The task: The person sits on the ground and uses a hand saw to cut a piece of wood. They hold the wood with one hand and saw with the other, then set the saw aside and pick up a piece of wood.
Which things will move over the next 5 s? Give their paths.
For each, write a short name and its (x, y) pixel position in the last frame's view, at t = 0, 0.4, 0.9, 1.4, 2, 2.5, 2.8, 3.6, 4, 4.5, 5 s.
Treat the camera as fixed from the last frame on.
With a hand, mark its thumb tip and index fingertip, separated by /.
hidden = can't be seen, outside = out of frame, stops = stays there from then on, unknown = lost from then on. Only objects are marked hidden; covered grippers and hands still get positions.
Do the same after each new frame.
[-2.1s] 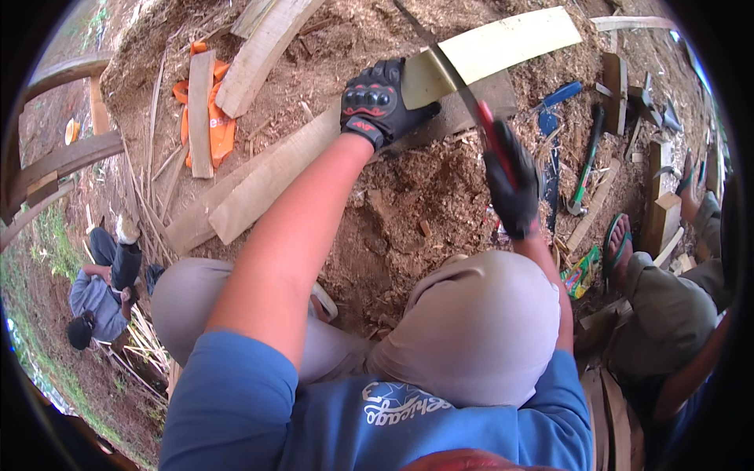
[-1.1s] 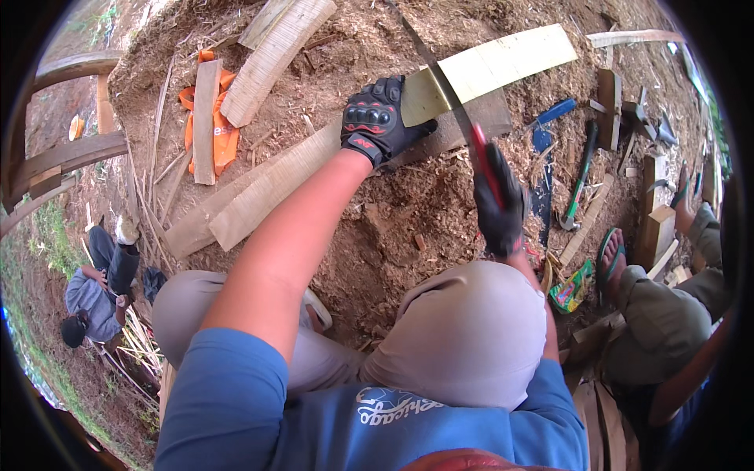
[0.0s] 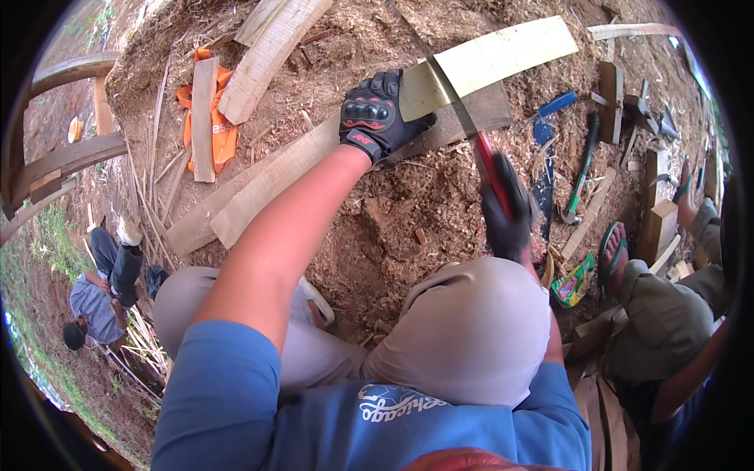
hand saw with red handle and blue blade: (457, 106) (489, 159) (484, 158) (427, 45) (432, 57) (441, 71) (478, 148) (440, 74) (431, 89) (447, 140) (519, 246)
long wide wooden plank: (379, 110) (381, 113) (378, 108) (382, 108) (382, 110) (383, 108) (378, 109) (379, 112) (376, 119) (371, 117) (355, 103)
left hand: (426, 114)/(400, 79) (429, 115)/(397, 76) (426, 116)/(395, 74) (434, 112)/(407, 75) (436, 114)/(404, 73) (440, 117)/(408, 73) (431, 119)/(400, 77) (428, 117)/(404, 85) (405, 115)/(392, 97) (416, 106)/(407, 98) (400, 85)/(389, 81)
right hand: (486, 186)/(494, 154) (512, 243)/(523, 216) (518, 253)/(533, 226) (453, 95)/(457, 71) (462, 127)/(470, 99) (466, 128)/(477, 97) (498, 238)/(517, 207) (475, 128)/(484, 99) (462, 141)/(472, 105) (472, 204)/(476, 161) (541, 362)/(566, 341)

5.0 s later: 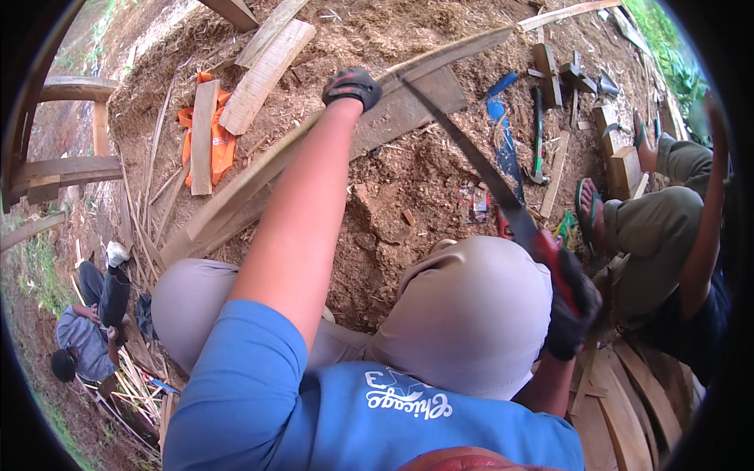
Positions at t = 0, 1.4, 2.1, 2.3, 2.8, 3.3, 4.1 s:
hand saw with red handle and blue blade: (492, 183) (438, 100) (413, 95) (406, 96) (439, 134) (422, 106) (436, 124)
long wide wooden plank: (336, 108) (320, 137) (339, 125) stops
left hand: (372, 88)/(362, 89) (353, 87)/(335, 98) (355, 97)/(343, 110) (358, 96)/(345, 107) (348, 90)/(340, 107) stops
right hand: (550, 286)/(565, 253) (496, 140)/(489, 108) (453, 111)/(441, 75) (432, 105)/(423, 76) (501, 177)/(488, 132) (463, 137)/(457, 108) (493, 160)/(480, 119)

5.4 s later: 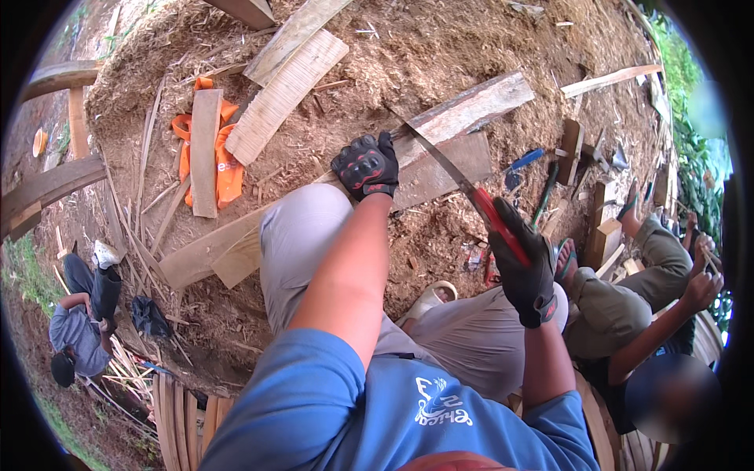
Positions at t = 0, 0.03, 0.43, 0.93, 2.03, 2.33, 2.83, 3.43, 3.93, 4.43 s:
hand saw with red handle and blue blade: (450, 170) (450, 169) (470, 160) (461, 163) (537, 136) (504, 165) stops
long wide wooden plank: (365, 168) (365, 168) (368, 153) (369, 156) (321, 147) (347, 185) (353, 191) (334, 220) (249, 245) (242, 234)
short pale yellow wood offcut: hidden hidden hidden hidden hidden hidden hidden hidden (370, 251) (395, 339)
left hand: (385, 134)/(368, 145) (385, 134)/(367, 145) (379, 128)/(359, 139) (400, 174)/(366, 128) (290, 168)/(297, 157) (319, 197)/(333, 173) (298, 137)/(303, 114) (266, 188)/(259, 188) (269, 189)/(265, 195) (271, 188)/(269, 194)
right hand: (490, 241)/(494, 204) (489, 240)/(491, 200) (526, 201)/(530, 183) (517, 200)/(517, 193) (572, 171)/(578, 175) (565, 141)/(539, 148) (523, 173)/(528, 166) (517, 165)/(533, 171) (367, 257)/(387, 248) (435, 369)/(442, 367)

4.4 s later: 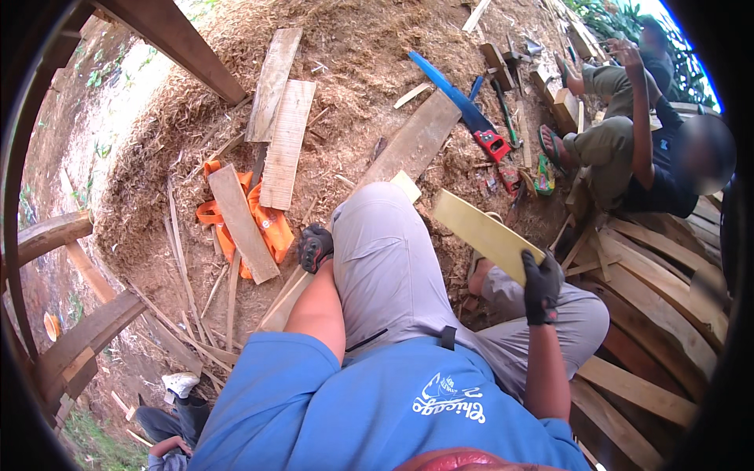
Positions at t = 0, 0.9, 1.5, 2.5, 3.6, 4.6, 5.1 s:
long wide wooden plank: (309, 277) (315, 262) (312, 271) (321, 277) (364, 185) (365, 167) (357, 155)
short pale yellow wood offcut: (489, 237) (525, 156) (419, 85) (389, 82) stops
left hand: (315, 224)/(313, 234) (320, 220)/(319, 231) (322, 220)/(321, 230) (314, 313)/(282, 293) (326, 240)/(311, 221) (322, 221)/(308, 210) (317, 220)/(296, 204)
right hand: (527, 254)/(530, 253) (552, 233)/(540, 219) (468, 179)/(461, 172) (401, 192)/(422, 189) (433, 127)/(439, 132) (495, 206)/(479, 184) (453, 170)/(454, 154)

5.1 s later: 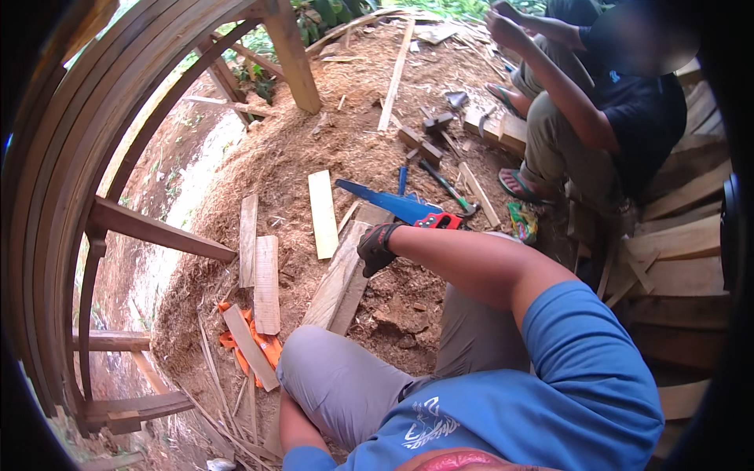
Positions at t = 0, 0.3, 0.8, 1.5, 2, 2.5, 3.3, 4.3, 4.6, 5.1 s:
long wide wooden plank: (332, 283) (309, 266) (298, 253) (297, 260) stops
long thin wooden stick: (397, 73) (397, 73) (397, 73) (397, 73) (397, 73) (394, 83) (393, 80) (409, 61) (414, 74) (384, 145)
left hand: (303, 342)/(289, 331) (298, 328)/(280, 318) (303, 304)/(290, 303) (344, 246)/(318, 250) (335, 254)/(329, 257) (343, 252)/(335, 253) stops
right hand: (366, 276)/(374, 260) (368, 276)/(376, 263) (369, 275)/(378, 260) (380, 262)/(389, 250) (367, 214)/(367, 217) (377, 124)/(397, 122) (385, 116)/(392, 124) (399, 95)/(406, 100) (436, 107)/(424, 110) (364, 276)/(371, 295)

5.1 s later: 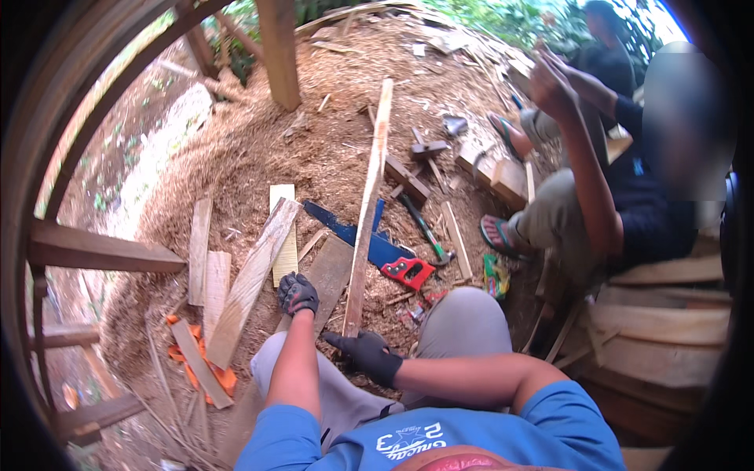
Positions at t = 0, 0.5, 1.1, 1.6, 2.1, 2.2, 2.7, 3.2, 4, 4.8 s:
long wide wooden plank: (252, 280) (252, 280) (252, 280) (252, 280) (252, 280) (252, 280) (252, 280) (256, 273) (156, 305) (333, 297)
long thin wooden stick: (371, 200) (368, 181) (329, 236) (291, 290) (278, 308) (281, 304) (276, 322) (304, 319) (275, 352) (228, 339)
left hand: (303, 276)/(295, 277) (352, 265)/(331, 257) (278, 345)/(265, 332) (257, 375)/(243, 369) (266, 367)/(251, 363) (266, 356)/(252, 352) (274, 343)/(264, 334) (313, 334)/(304, 324) (285, 347)/(273, 344) (241, 343)/(232, 346)
right hand: (327, 338)/(332, 353) (371, 381)/(369, 366) (434, 294)/(444, 275) (432, 282)/(442, 267) (408, 267)/(419, 252) (413, 266)/(423, 251) (335, 289)/(335, 271) (231, 317)/(222, 307) (154, 347)/(129, 338) (295, 326)/(306, 286)

